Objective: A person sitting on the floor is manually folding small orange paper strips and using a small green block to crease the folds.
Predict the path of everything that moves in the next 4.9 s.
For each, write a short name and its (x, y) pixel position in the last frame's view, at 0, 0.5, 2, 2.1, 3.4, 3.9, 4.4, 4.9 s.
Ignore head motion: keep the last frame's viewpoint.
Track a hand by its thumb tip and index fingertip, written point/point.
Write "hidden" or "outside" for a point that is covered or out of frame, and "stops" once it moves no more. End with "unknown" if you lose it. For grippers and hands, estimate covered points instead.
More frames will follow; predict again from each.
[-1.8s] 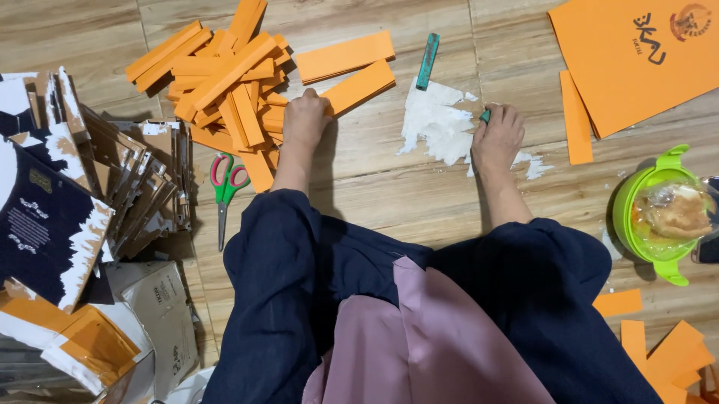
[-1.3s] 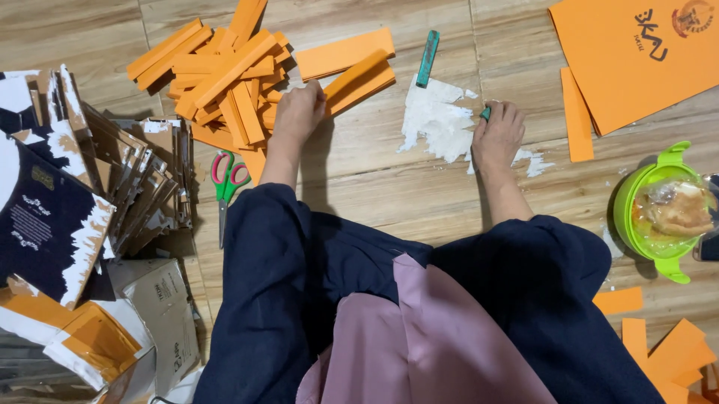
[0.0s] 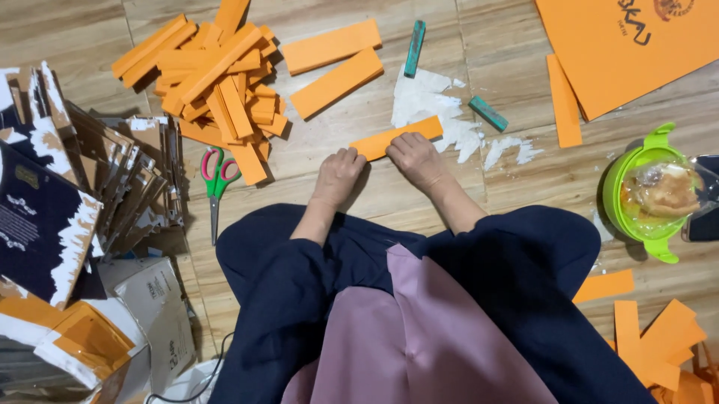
orange paper strip: (395, 138) (393, 137) (394, 139) (395, 140) (395, 141) (392, 138) (378, 131) (382, 133)
left hand: (362, 159)/(358, 165) (361, 156)/(358, 161) (421, 181)/(409, 142) (422, 180)/(409, 140) (415, 184)/(408, 141) (374, 148)/(372, 143) (387, 144)/(387, 115) (397, 158)/(384, 111)
right hand: (384, 147)/(393, 151) (381, 146)/(387, 148) (418, 142)/(421, 139) (418, 141)/(421, 138) (401, 170)/(415, 134) (406, 155)/(415, 128) (395, 153)/(394, 156) (483, 122)/(491, 104)

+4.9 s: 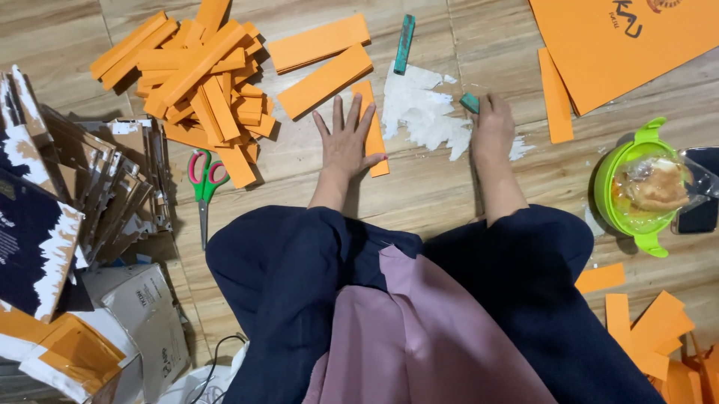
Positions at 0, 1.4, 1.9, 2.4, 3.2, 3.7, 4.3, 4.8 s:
small green block: (474, 105) (375, 109) (390, 187) (411, 93) (504, 110) stops
orange paper strip: (371, 128) (373, 130) (367, 134) (380, 141) (203, 57) stops
left hand: (387, 155)/(373, 106) (378, 177)/(363, 104) (371, 180)/(358, 108) (375, 137)/(382, 113) (299, 105)/(296, 90) (302, 101)/(301, 91) (302, 104)/(296, 89) (297, 92)/(298, 90)
right hand: (473, 117)/(482, 98) (381, 111)/(382, 108) (394, 190)/(396, 182) (412, 105)/(417, 96) (441, 110)/(447, 90) stops

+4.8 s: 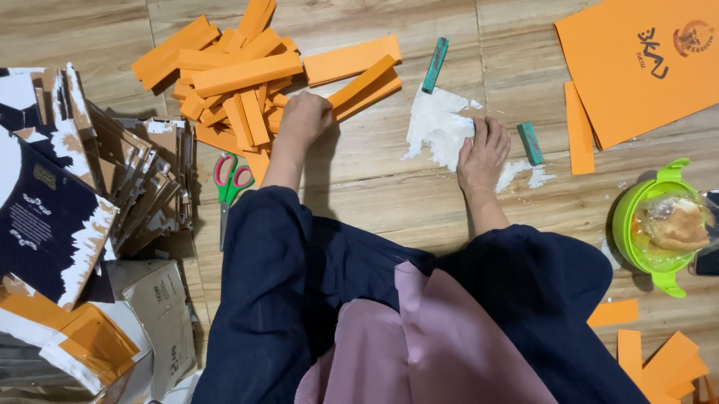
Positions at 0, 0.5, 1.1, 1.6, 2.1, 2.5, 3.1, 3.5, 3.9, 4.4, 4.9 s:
orange paper strip: (361, 82) (388, 159) (397, 159) (406, 164) stops
left hand: (330, 114)/(330, 112) (365, 161)/(369, 151) (366, 165)/(363, 169) (375, 179)/(371, 180) (370, 172)/(367, 172) (371, 174)/(359, 174) (426, 207)/(418, 165) (431, 200)/(419, 159) (431, 198)/(419, 157) (432, 201)/(419, 159) (405, 207)/(378, 171)
right hand: (466, 138)/(475, 118) (398, 159)/(400, 157) (388, 157)/(397, 160) (395, 174)/(400, 174) (398, 167)/(400, 165) (398, 165)/(401, 163) (420, 169)/(423, 166) (430, 159)/(434, 157) (437, 158)/(441, 156) (460, 154)/(462, 140) (411, 195)/(437, 156)

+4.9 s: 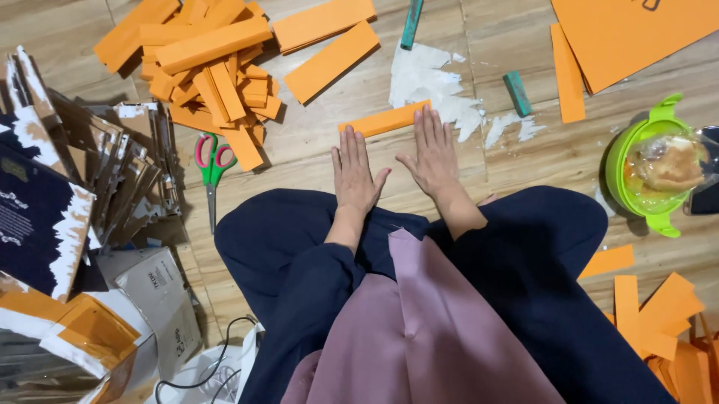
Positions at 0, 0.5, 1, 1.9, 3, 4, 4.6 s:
small green block: (517, 93) (517, 93) (517, 93) (488, 93) (380, 61) (426, 146) (382, 76)
left hand: (390, 170)/(359, 134) (358, 135)/(355, 129) (384, 120)/(387, 91) (391, 153)/(380, 88) (392, 149)/(374, 82) (388, 149)/(370, 83) (386, 152)/(371, 80)
right hand: (395, 156)/(419, 114) (401, 138)/(413, 115) (385, 146)/(396, 135) (484, 95)/(488, 87) (384, 65)/(384, 62) (403, 161)/(404, 159) (383, 82)/(386, 76)

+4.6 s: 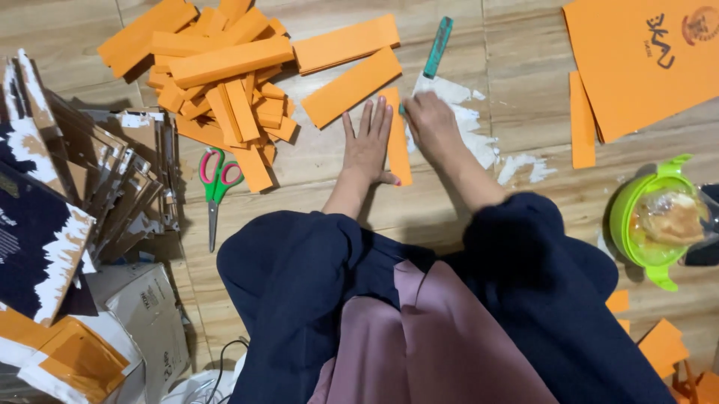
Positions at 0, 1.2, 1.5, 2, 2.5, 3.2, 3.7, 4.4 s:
small green block: (406, 111) (538, 152) stops
orange paper strip: (398, 137) (232, 78) stops
orange paper strip: hidden (366, 79) (366, 79) (363, 70) (365, 76) (357, 60) (412, 162) (409, 175)
orange paper strip: hidden hidden hidden hidden hidden (355, 59) (410, 159) (409, 154)
left hand: (397, 181)/(389, 108) (341, 120)/(331, 88) (326, 111)/(330, 110) (328, 103)/(330, 104) (331, 111)/(328, 102) (322, 102)/(324, 91) (389, 180)/(382, 145) (376, 173)/(375, 143)
right hand: (402, 113)/(406, 108) (437, 149)/(451, 124) (431, 150)/(445, 123) (433, 149)/(447, 122) (433, 149)/(446, 123) (433, 148)/(446, 123) (436, 147)/(435, 136) (436, 149)/(436, 136)

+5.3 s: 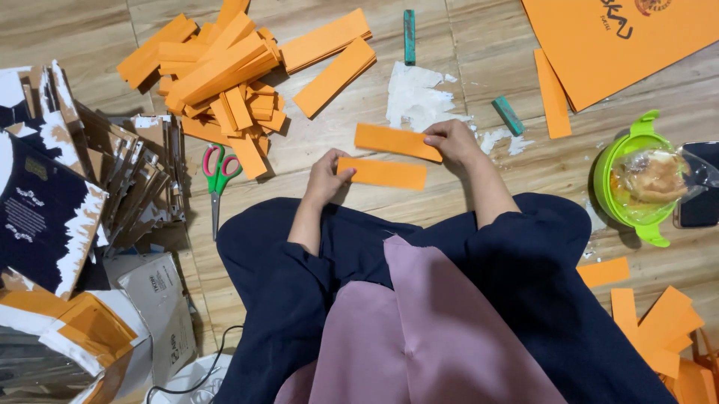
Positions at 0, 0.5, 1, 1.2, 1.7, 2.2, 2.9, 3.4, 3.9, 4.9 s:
orange paper strip: (382, 173) (381, 161) (385, 135) (393, 133) (394, 128) (379, 142) (391, 130) (392, 134) (390, 132) (386, 131)
orange paper strip: (399, 143) (382, 159) (385, 134) (393, 132) (394, 128) (379, 142) (391, 130) (392, 134) (390, 132) (386, 131)
left hand: (353, 171)/(350, 159) (354, 158)/(344, 153) (360, 148)/(349, 128) (367, 143)/(360, 134) (362, 137)/(362, 134) (355, 147)/(356, 139) (362, 138)/(359, 143) (364, 155)/(360, 158) (359, 150)/(357, 152) (417, 170)/(403, 129)
right hand: (423, 142)/(423, 139) (405, 169)/(403, 162) (412, 137)/(412, 125) (416, 133)/(420, 118) (421, 128)/(421, 124) (377, 142)/(382, 138) (385, 129)/(393, 132) (384, 145)/(391, 148) (385, 141)/(387, 139) (396, 133)/(398, 132)

